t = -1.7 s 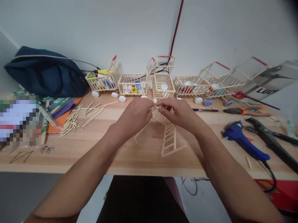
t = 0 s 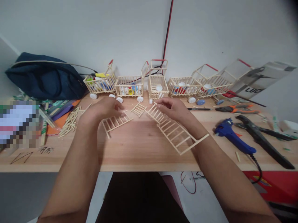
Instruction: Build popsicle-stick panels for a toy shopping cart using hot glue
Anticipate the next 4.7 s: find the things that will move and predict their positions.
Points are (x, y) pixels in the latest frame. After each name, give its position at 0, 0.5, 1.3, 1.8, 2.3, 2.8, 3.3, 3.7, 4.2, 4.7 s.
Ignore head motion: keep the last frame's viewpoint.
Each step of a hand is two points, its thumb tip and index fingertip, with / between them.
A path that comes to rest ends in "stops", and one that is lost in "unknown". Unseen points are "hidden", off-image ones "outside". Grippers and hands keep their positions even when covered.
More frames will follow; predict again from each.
long stick ladder panel: (173, 131) (174, 134) (174, 125) (173, 122) (179, 115) (184, 110) (186, 112) (176, 116) (175, 118) (175, 119)
small stick ladder panel: hidden (149, 112) (148, 109) (143, 104) (137, 96) (124, 87) (122, 89) (154, 114) (117, 79) (136, 122)
left hand: (123, 114)/(122, 111) (161, 117)/(159, 118) (150, 107)/(153, 109) (145, 103)/(149, 104) (139, 97)/(143, 96) (125, 89)/(129, 87) (124, 89)/(130, 88) (158, 112)/(160, 116) (123, 80)/(128, 76) (139, 119)/(138, 110)
right hand: (157, 106)/(155, 106) (153, 110)/(150, 109) (170, 116)/(166, 119) (171, 113)/(166, 114) unknown

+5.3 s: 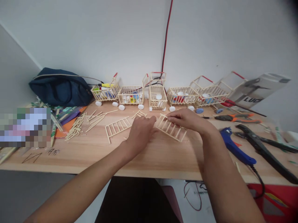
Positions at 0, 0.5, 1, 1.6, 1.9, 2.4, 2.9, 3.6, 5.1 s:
long stick ladder panel: (171, 128) (170, 130) (177, 127) (174, 132) (172, 132) (167, 134) stops
small stick ladder panel: hidden hidden (139, 136) (139, 136) (140, 138) (149, 117) (151, 118) (154, 124) (155, 132)
left hand: (155, 129)/(153, 126) (149, 126)/(150, 130) (141, 117)/(141, 123) (142, 124)/(144, 128) (142, 130)/(144, 133) (144, 110)/(143, 112) (146, 114)/(142, 115) (149, 126)/(145, 126) (152, 125)/(153, 122)
right hand: (167, 120)/(170, 126) (166, 121)/(171, 128) (173, 119)/(183, 123) (169, 124)/(175, 127) (167, 124)/(173, 126) (154, 117)/(151, 113) (152, 115)/(154, 121) (153, 121)/(161, 127) (153, 130)/(159, 135)

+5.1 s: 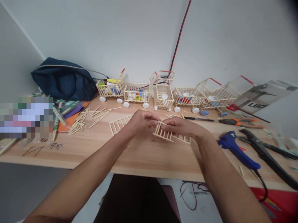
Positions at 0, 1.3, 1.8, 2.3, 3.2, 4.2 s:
small stick ladder panel: (163, 131) (168, 132) (182, 123) (174, 123) (170, 126) (168, 122)
left hand: (159, 124)/(160, 122) (162, 128)/(157, 125) (154, 115)/(148, 114) (163, 124)/(161, 125) (159, 126)/(157, 129) (152, 115)/(153, 115)
right hand: (161, 129)/(166, 135) (164, 129)/(171, 135) (178, 119)/(181, 127) (173, 119)/(174, 126) (168, 121)/(174, 128) (167, 120)/(168, 122)

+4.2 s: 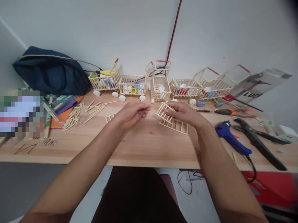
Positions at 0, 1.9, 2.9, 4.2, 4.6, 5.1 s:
small stick ladder panel: (165, 113) (161, 117) (153, 123) stops
right hand: (164, 111)/(165, 114) (159, 111)/(162, 115) (150, 139)/(149, 139) (185, 193)/(181, 192) (166, 191)/(156, 174) (178, 166)/(171, 153)

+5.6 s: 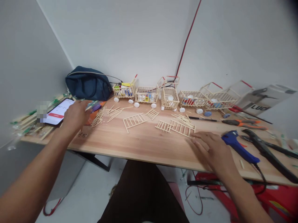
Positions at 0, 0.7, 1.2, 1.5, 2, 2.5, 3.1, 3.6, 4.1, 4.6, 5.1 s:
small stick ladder panel: (163, 126) (163, 126) (163, 126) (167, 120) (156, 114) (152, 113) (144, 104) (146, 105) (146, 103) stops
long stick ladder panel: (135, 121) (135, 121) (135, 121) (135, 121) (135, 121) (135, 121) (135, 121) (135, 121) (135, 121) (132, 119) (129, 112)
left hand: (90, 108)/(92, 105) (134, 124)/(136, 115) (153, 120)/(151, 109) (151, 117)/(154, 106) (156, 120)/(157, 106) (150, 114)/(154, 109) (143, 109)/(142, 102) (146, 114)/(146, 110) (149, 113)/(146, 111) (132, 124)/(134, 114) (129, 117)/(133, 110)
right hand: (194, 140)/(191, 137) (188, 132)/(186, 133) (164, 130)/(165, 123) (170, 125)/(168, 116) (162, 119)/(158, 111) (160, 120)/(158, 109) (163, 119)/(160, 111) (162, 121)/(159, 114) (163, 120)/(159, 114) (181, 127)/(179, 122) (179, 131)/(175, 129)

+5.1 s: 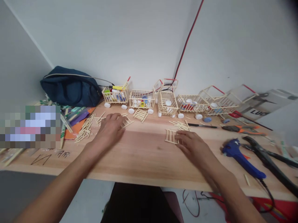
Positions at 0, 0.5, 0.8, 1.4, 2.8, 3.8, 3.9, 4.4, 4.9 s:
long stick ladder panel: (177, 138) (161, 135) (164, 134) (156, 128) (151, 130) stops
short wooden stick: hidden hidden hidden (179, 131) (163, 127) (154, 127) (154, 127) (154, 127) (158, 128)
left hand: (122, 127)/(127, 118) (154, 127)/(155, 128) (164, 138)/(165, 138) (159, 135)/(159, 136) (136, 119)/(140, 120) (138, 122)/(139, 124) stops
right hand: (179, 143)/(175, 139) (164, 133)/(160, 131) (188, 128)/(185, 129) (183, 133)/(183, 134) (161, 126)/(165, 130) (156, 126)/(158, 132) (156, 126)/(158, 132) (154, 126)/(157, 131) (157, 123)/(161, 131)

